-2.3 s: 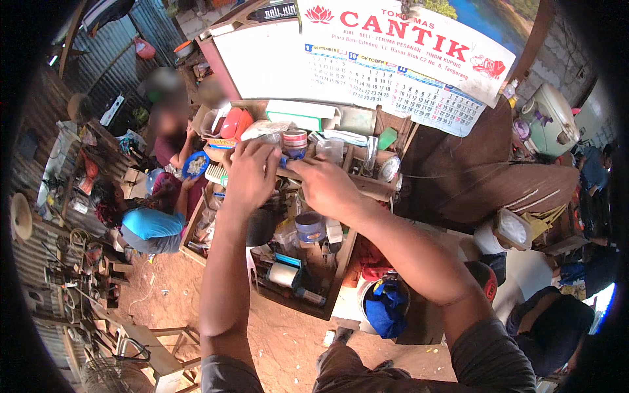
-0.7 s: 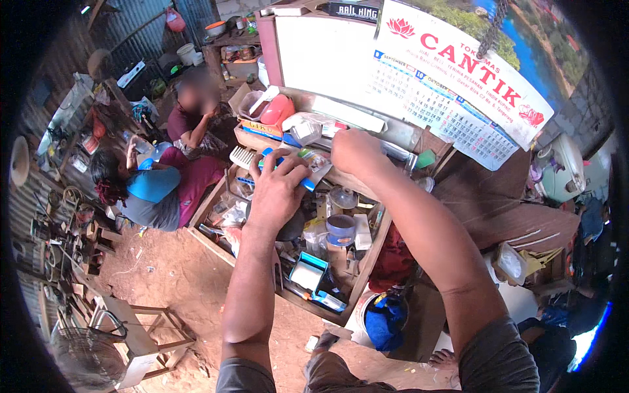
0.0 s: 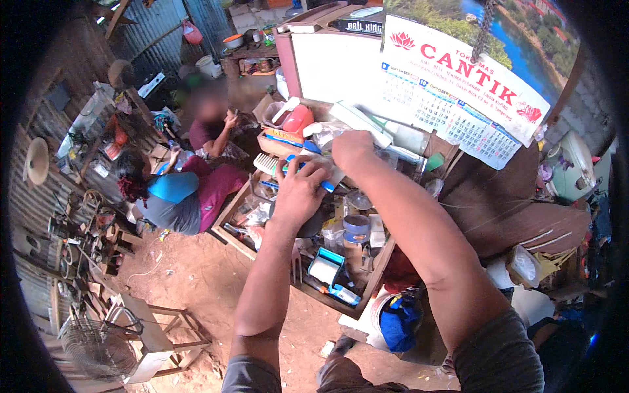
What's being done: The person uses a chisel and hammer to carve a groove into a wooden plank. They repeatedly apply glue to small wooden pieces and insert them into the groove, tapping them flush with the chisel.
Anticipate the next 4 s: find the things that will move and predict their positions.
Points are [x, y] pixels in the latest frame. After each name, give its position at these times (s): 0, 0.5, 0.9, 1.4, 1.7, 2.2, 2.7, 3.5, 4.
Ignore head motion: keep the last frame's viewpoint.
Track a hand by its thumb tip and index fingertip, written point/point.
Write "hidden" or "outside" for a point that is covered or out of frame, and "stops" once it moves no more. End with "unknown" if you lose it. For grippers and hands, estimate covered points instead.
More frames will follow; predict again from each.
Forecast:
blue cardboard box: [316, 174] [320, 171] [322, 171] [323, 144] stops
small plastic packet: hidden hidden hidden [384, 219] [414, 303] [404, 341] [394, 335] hidden hidden
left hand: [324, 188]/[327, 174] [325, 186]/[326, 171] [324, 185]/[326, 168] [368, 236]/[364, 193] [402, 313]/[405, 302] [400, 346]/[397, 337] [389, 347]/[385, 339] [370, 157]/[377, 139] outside
right hand: [342, 154]/[344, 152] [349, 149]/[349, 150] [352, 140]/[354, 142] [405, 215]/[402, 200] [437, 300]/[428, 291] [416, 345]/[416, 336] [400, 343]/[399, 336] [439, 387]/[440, 384] outside

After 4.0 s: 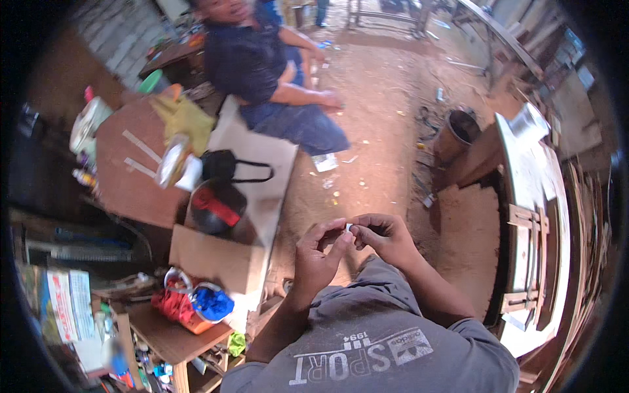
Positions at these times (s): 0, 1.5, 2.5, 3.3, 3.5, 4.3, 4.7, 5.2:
small metal fastener: [348, 228] [435, 45] [457, 15] [484, 13] [492, 17] [512, 29] [512, 32] [513, 38]
left hand: [347, 236]/[343, 224] [435, 45]/[433, 45] [455, 13]/[456, 15] [483, 12]/[484, 12] [491, 16]/[492, 16] [511, 28]/[512, 29] [510, 31]/[512, 32] [513, 36]/[513, 37]
right hand: [354, 229]/[347, 225] [437, 43]/[436, 48] [457, 15]/[457, 18] [487, 15]/[487, 15] [494, 18]/[494, 19] [512, 28]/[512, 30] [511, 31]/[512, 32] [514, 38]/[513, 39]

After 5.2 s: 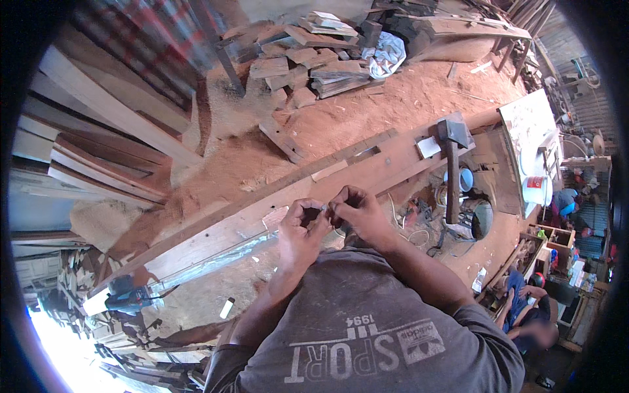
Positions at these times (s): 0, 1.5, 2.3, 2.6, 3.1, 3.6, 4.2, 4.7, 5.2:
hatchet with wooden handle: [453, 145] [453, 145] [453, 146] [452, 130] [368, 151] [364, 150] [364, 153] [363, 162] [361, 165]
left hand: [324, 213]/[320, 208] [350, 190]/[348, 189] [331, 167]/[330, 161] [332, 168]/[331, 163] [333, 170]/[333, 163] [336, 169]/[328, 155] stops
right hand: [333, 207]/[335, 209] [417, 195]/[417, 181] [447, 165]/[445, 165] [439, 164]/[440, 157] [380, 180]/[386, 155] [379, 178]/[383, 152] [380, 181]/[380, 153] [382, 185]/[376, 155] [381, 189]/[377, 159]

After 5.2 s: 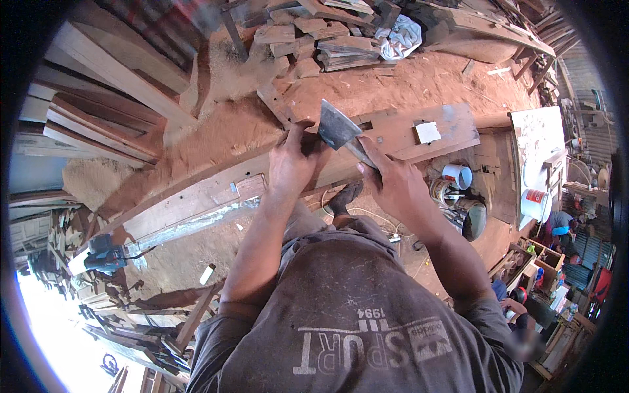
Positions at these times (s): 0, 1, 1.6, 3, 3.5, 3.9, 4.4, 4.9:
hatchet with wooden handle: [348, 140] [346, 138] [347, 134] [343, 145] [348, 138] [341, 149] [419, 155] [426, 178]
left hand: [318, 144]/[312, 126] [320, 157]/[315, 145] [321, 154]/[315, 144] [317, 155]/[314, 143] [317, 157]/[314, 144] [318, 156]/[315, 145] [329, 165]/[333, 144] [369, 161]/[370, 153]
right hand: [368, 170]/[367, 136] [365, 169]/[365, 133] [364, 168]/[365, 132] [365, 170]/[369, 137] [366, 176]/[368, 142] [365, 178]/[368, 147] [408, 189]/[424, 163] [414, 206]/[426, 188]

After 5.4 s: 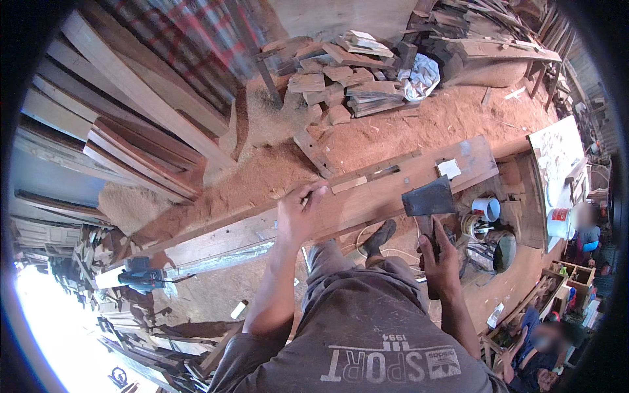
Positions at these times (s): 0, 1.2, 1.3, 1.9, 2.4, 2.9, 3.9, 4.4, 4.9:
hatchet with wooden handle: [427, 213] [394, 200] [392, 197] [355, 187] [361, 184] [358, 189] [366, 175] [359, 190] [357, 193]
left hand: [326, 191]/[324, 185] [336, 189]/[336, 183] [336, 190]/[336, 183] [336, 191]/[329, 171] [339, 191]/[330, 172] [339, 201]/[332, 182] [349, 210]/[333, 188] [348, 208]/[333, 185] [352, 219]/[335, 185]
right hand: [424, 242]/[432, 222] [399, 232]/[405, 205] [396, 229]/[402, 200] [375, 213]/[374, 181] [377, 213]/[376, 181] [378, 212]/[374, 181] [378, 209]/[377, 177] [378, 216]/[378, 188] [378, 217]/[376, 187]

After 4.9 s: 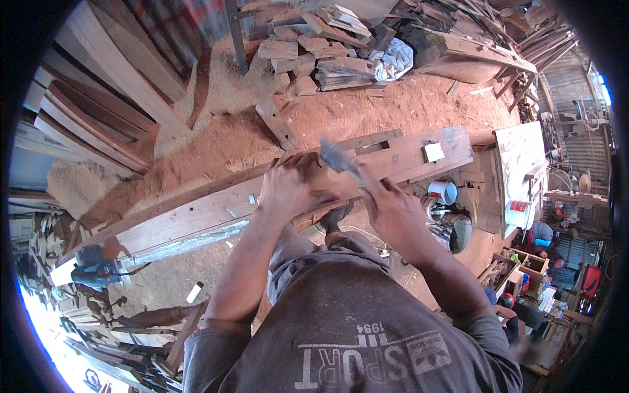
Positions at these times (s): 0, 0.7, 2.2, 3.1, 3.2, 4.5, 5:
hatchet with wooden handle: [347, 167] [351, 166] [399, 170] [398, 172] stops
left hand: [334, 195]/[316, 157] [335, 194]/[312, 155] [249, 201]/[246, 195] [373, 213]/[373, 205] [377, 210]/[377, 203] [323, 316]/[322, 317] [305, 327]/[305, 325]
right hand: [369, 194]/[368, 163] [370, 197]/[368, 165] [399, 191]/[403, 175] [408, 210]/[402, 203] [416, 203]/[409, 197] [399, 197]/[402, 207] [387, 173]/[381, 181]

